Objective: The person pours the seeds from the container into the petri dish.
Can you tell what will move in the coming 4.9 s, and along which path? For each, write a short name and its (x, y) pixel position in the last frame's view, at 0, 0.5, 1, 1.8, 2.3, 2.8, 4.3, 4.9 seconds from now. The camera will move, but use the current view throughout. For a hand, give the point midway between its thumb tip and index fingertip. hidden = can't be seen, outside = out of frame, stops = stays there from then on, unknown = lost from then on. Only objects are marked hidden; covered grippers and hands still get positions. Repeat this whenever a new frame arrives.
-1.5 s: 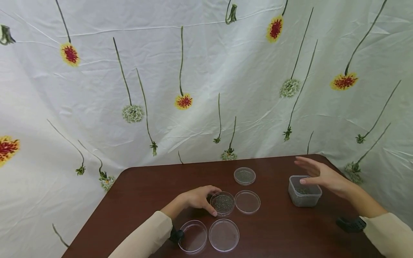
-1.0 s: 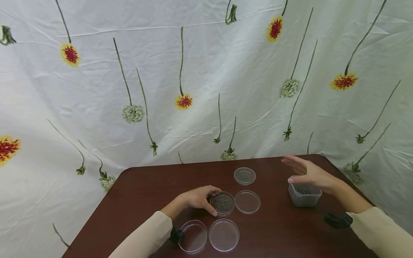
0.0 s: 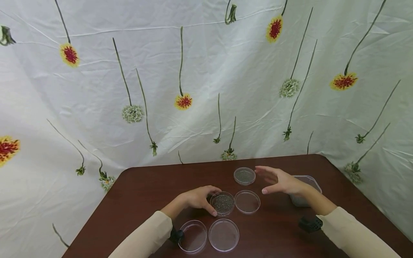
clear round petri dish lid: (247, 201) (247, 201) (247, 201) (247, 202) (246, 199) (239, 198) (225, 197) (222, 200)
right hand: (251, 177) (246, 188) (245, 196) (241, 200) (238, 194) (230, 191) (217, 193) (215, 197)

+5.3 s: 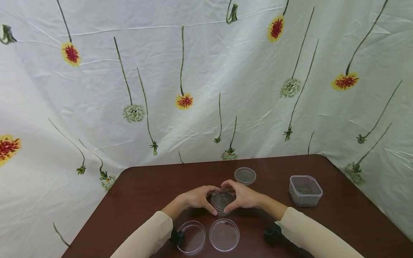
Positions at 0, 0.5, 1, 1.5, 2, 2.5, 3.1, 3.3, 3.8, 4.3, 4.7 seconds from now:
left hand: (212, 201) (212, 201) (211, 200) (211, 199) (205, 186) (189, 189) (181, 211) (179, 218) (177, 230) (179, 233) (178, 236)
right hand: (215, 197) (216, 196) (215, 195) (217, 190) (224, 177) (241, 173) (269, 168) (279, 169) (298, 172) (301, 180) (298, 186)

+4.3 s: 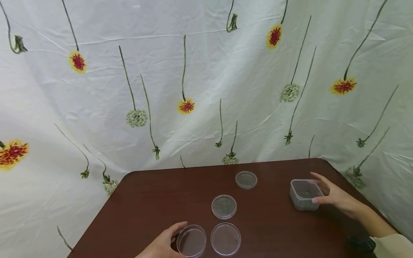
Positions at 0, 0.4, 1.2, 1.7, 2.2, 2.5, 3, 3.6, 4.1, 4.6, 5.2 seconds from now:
square clear plastic seed container: (307, 194) (306, 195) (305, 194) (303, 189) (300, 183) (296, 182) (282, 180) (270, 181) (253, 185) (240, 188) (222, 194)
right hand: (302, 184) (299, 189) (297, 188) (294, 183) (292, 178) (287, 177) (274, 177) (261, 178) (245, 182) (232, 185) (214, 191)

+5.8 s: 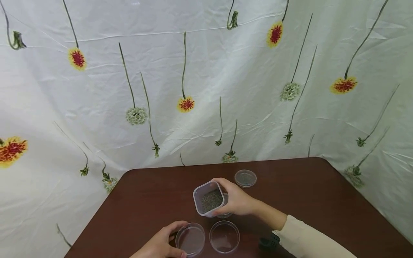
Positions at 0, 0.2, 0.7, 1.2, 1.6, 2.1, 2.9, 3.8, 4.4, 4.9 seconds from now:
square clear plastic seed container: (210, 199) (208, 201) (202, 207) (199, 213) (197, 216) (197, 217) (196, 218) stops
right hand: (202, 197) (200, 200) (195, 206) (191, 211) (189, 214) (190, 214) (189, 215) (186, 213) stops

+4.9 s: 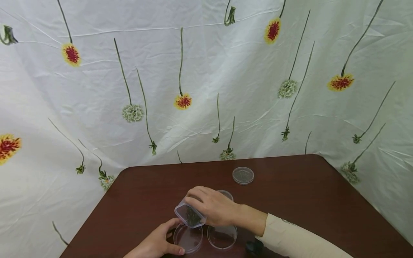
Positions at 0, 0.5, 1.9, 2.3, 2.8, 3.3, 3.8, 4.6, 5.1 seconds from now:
square clear plastic seed container: (191, 214) (190, 214) (190, 213) (190, 213) (192, 211) (193, 205) (193, 202) (198, 199) (203, 194)
right hand: (182, 211) (181, 213) (183, 209) (183, 209) (183, 208) (186, 203) (186, 201) (191, 194) (196, 189)

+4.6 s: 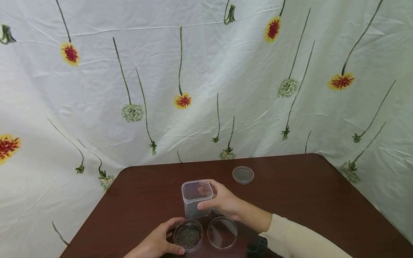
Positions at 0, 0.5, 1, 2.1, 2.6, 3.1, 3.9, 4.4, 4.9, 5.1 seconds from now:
square clear plastic seed container: (197, 199) (203, 193) (218, 187) (265, 186) (283, 190) (288, 198) stops
right hand: (191, 193) (196, 189) (211, 183) (258, 183) (274, 187) (280, 193) (282, 194) (284, 191) (284, 182) (282, 179)

